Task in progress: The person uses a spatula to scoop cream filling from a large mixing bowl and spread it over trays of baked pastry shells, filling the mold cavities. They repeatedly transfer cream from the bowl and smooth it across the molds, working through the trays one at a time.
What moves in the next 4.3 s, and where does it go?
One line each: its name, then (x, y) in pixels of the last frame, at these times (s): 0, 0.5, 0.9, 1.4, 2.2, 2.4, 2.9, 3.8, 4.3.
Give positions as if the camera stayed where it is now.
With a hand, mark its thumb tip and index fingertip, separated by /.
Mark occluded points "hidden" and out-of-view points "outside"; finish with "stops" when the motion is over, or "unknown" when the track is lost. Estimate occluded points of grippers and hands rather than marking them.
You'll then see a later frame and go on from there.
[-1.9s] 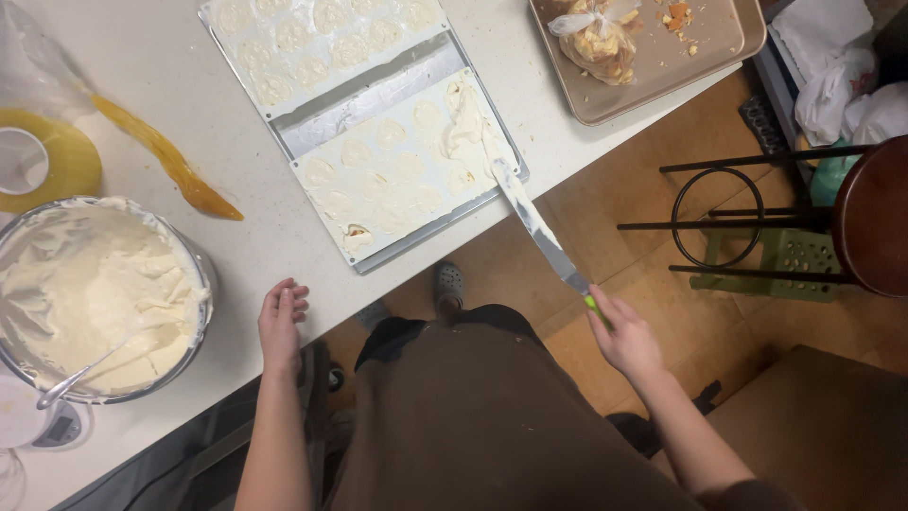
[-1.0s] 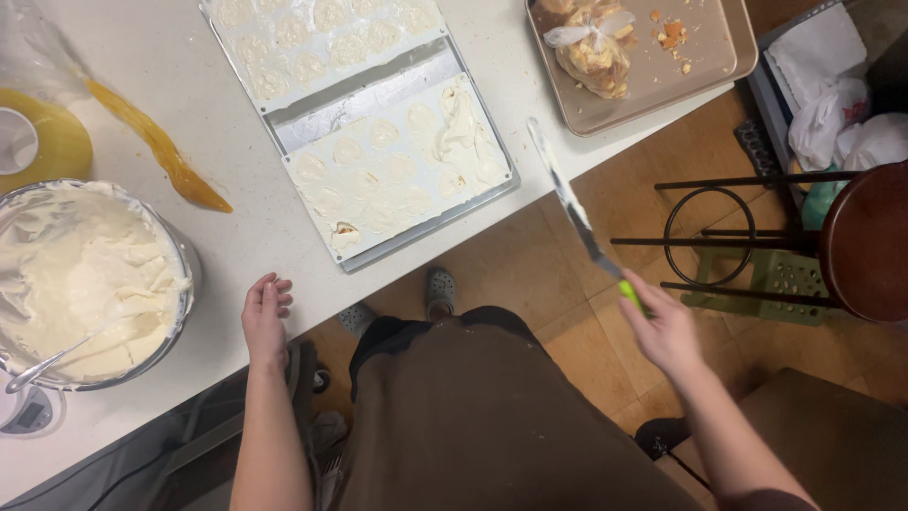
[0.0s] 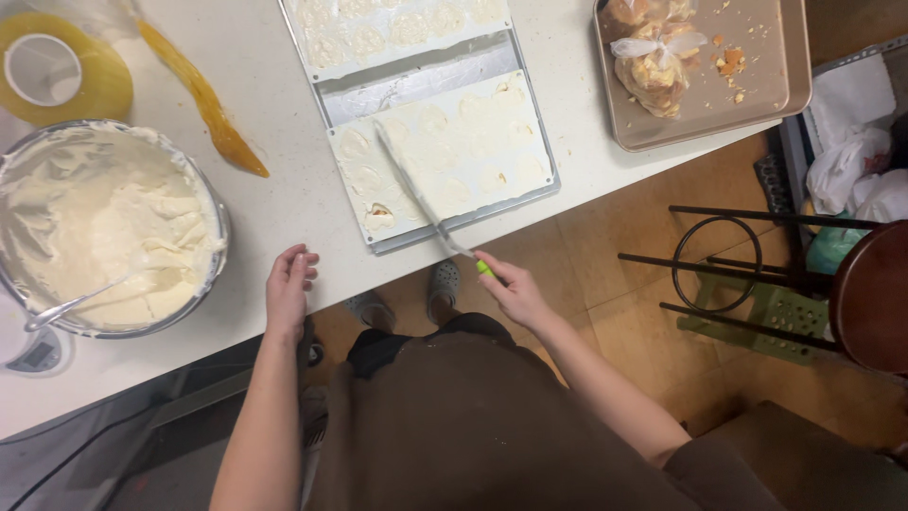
offset spatula with green handle: (433, 216) (430, 225) (200, 216) (453, 271) (505, 188) (480, 196) (420, 234) (398, 233) (442, 198)
left hand: (302, 256)/(307, 247) (315, 250)/(319, 238) (291, 287)/(302, 274) (288, 291)/(300, 280) (271, 293)/(280, 285) (273, 290)/(282, 282) (287, 295)/(293, 284) (306, 293)/(316, 279) (305, 298)/(312, 283)
right hand: (479, 276)/(474, 249) (481, 278)/(467, 281) (293, 265)/(271, 232) (500, 322)/(492, 291) (533, 244)/(534, 221) (513, 252)/(513, 227) (455, 289)/(454, 264) (430, 300)/(424, 328) (464, 263)/(471, 237)

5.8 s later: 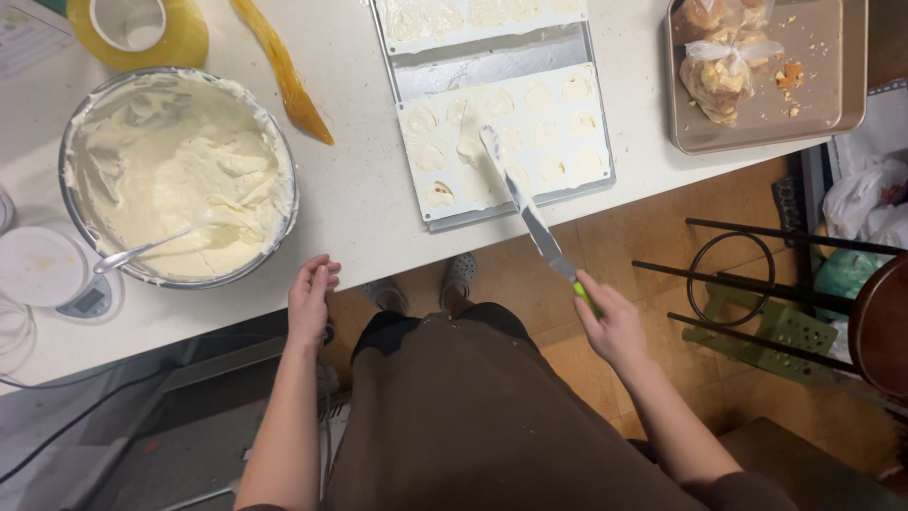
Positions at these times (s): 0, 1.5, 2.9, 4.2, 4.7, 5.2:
offset spatula with green handle: (539, 231) (444, 239) (502, 314) (516, 218) (514, 214) (568, 235)
left hand: (322, 268)/(328, 258) (336, 273)/(345, 262) (338, 278)/(350, 267) (317, 256)/(318, 247) stops
right hand: (576, 300)/(577, 272) (473, 298)/(475, 275) (513, 385)/(522, 362) (569, 254)/(567, 228) (570, 255)/(567, 227) (627, 277)/(625, 248)

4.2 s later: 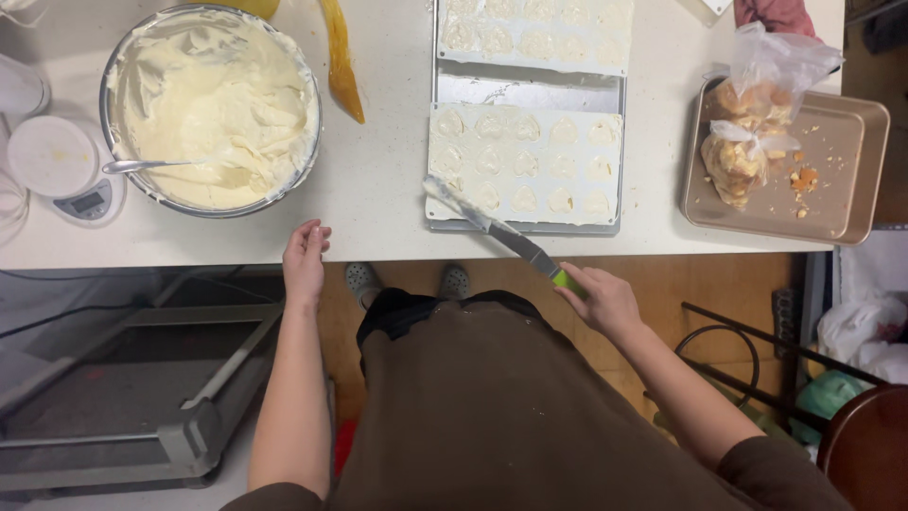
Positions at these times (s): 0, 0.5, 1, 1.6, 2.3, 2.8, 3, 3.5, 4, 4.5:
offset spatula with green handle: (516, 243) (516, 238) (562, 272) (564, 288) (437, 227) (497, 242) (516, 228) (498, 219) (497, 324) (475, 262)
left hand: (318, 226)/(321, 219) (319, 225)/(321, 217) (321, 229)/(327, 221) (324, 236)/(329, 229) (335, 249)/(345, 237) stops
right hand: (559, 291)/(562, 265) (559, 290)/(563, 264) (609, 326)/(614, 299) (594, 358)/(606, 328) (430, 298)/(448, 284) (482, 311)/(491, 295) (505, 290)/(521, 277) (494, 286)/(516, 266) (482, 398)/(509, 382) (471, 327)/(492, 309)

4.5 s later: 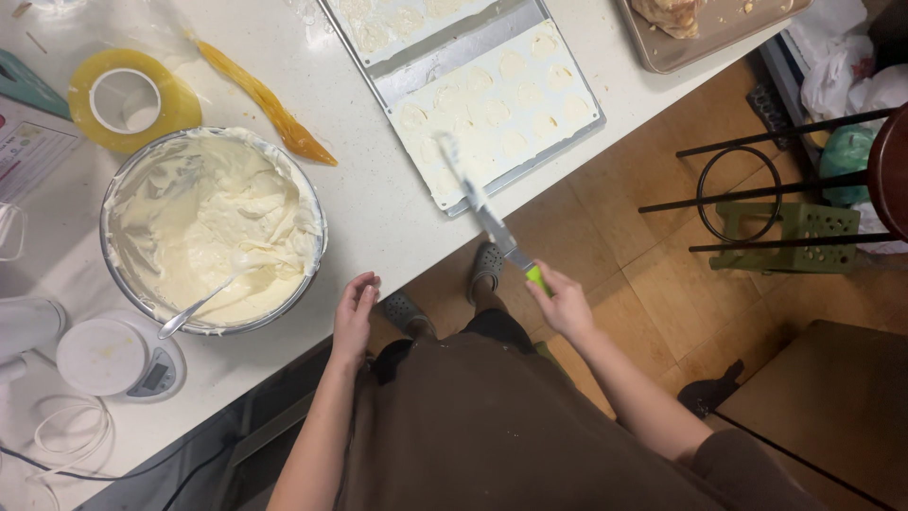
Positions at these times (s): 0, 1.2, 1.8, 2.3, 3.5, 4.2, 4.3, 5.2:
offset spatula with green handle: (495, 227) (600, 243) (529, 231) (566, 195) (543, 179) (458, 189) (450, 193) (548, 141)
left hand: (369, 288)/(373, 275) (353, 293)/(356, 283) (353, 291)/(357, 281) (352, 291)/(355, 283) (364, 287)/(365, 276) (374, 285)/(375, 273) (374, 285)/(375, 272) (349, 298)/(351, 288)
right hand: (527, 283)/(534, 257) (625, 306)/(637, 282) (568, 294)/(574, 272) (586, 254)/(598, 231) (584, 231)/(579, 214) (501, 226)/(499, 206) (492, 232)/(490, 213) (574, 198)/(584, 176)

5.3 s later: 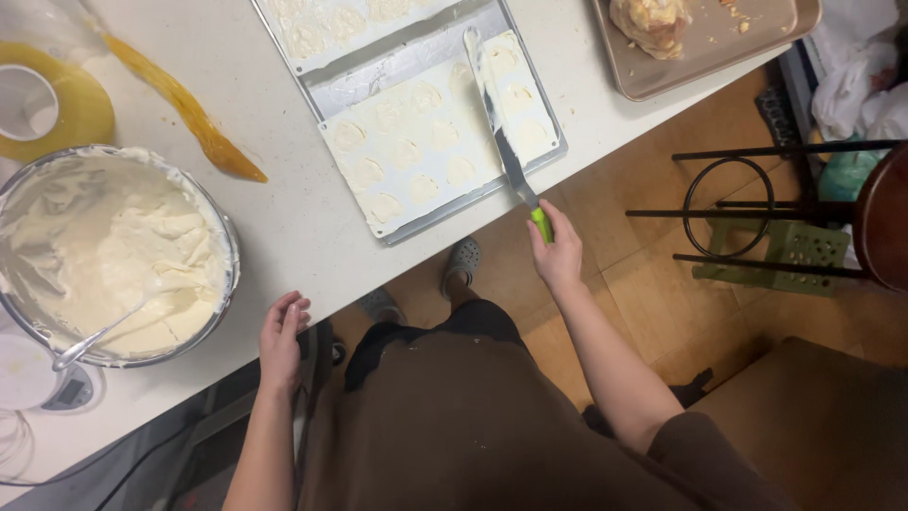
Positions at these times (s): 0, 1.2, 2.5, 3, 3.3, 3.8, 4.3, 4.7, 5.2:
offset spatula with green handle: (508, 155) (542, 251) (522, 224) (526, 235) (542, 240) (547, 245) (556, 245) (505, 220) (507, 228)
right hand: (528, 219)/(540, 197) (565, 321)/(578, 303) (541, 293)/(546, 273) (547, 302)/(558, 283) (558, 314)/(573, 295) (570, 321)/(583, 301) (576, 323)/(591, 304) (526, 288)/(535, 269) (535, 301)/(540, 279)

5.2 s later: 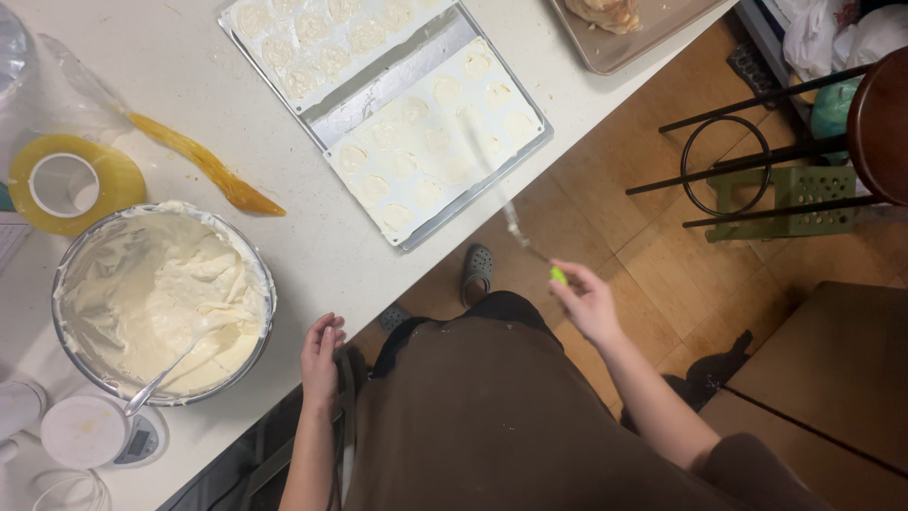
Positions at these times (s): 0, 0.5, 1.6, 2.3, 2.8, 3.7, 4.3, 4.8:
offset spatula with green handle: (512, 221) (548, 227) (574, 202) (436, 250) (527, 190) (250, 275) (444, 262) (546, 135)
left hand: (329, 328)/(333, 315) (327, 332)/(331, 320) (330, 332)/(333, 319) (339, 327)/(336, 310) (339, 320)/(338, 303) (341, 307)/(338, 296) (346, 318)/(344, 303) (323, 329)/(325, 318)
right hand: (553, 285)/(553, 264) (590, 285)/(595, 264) (616, 266)/(620, 243) (482, 293)/(479, 273) (554, 242)/(551, 229) (346, 278)/(329, 259) (506, 292)/(500, 273) (568, 170)/(568, 153)

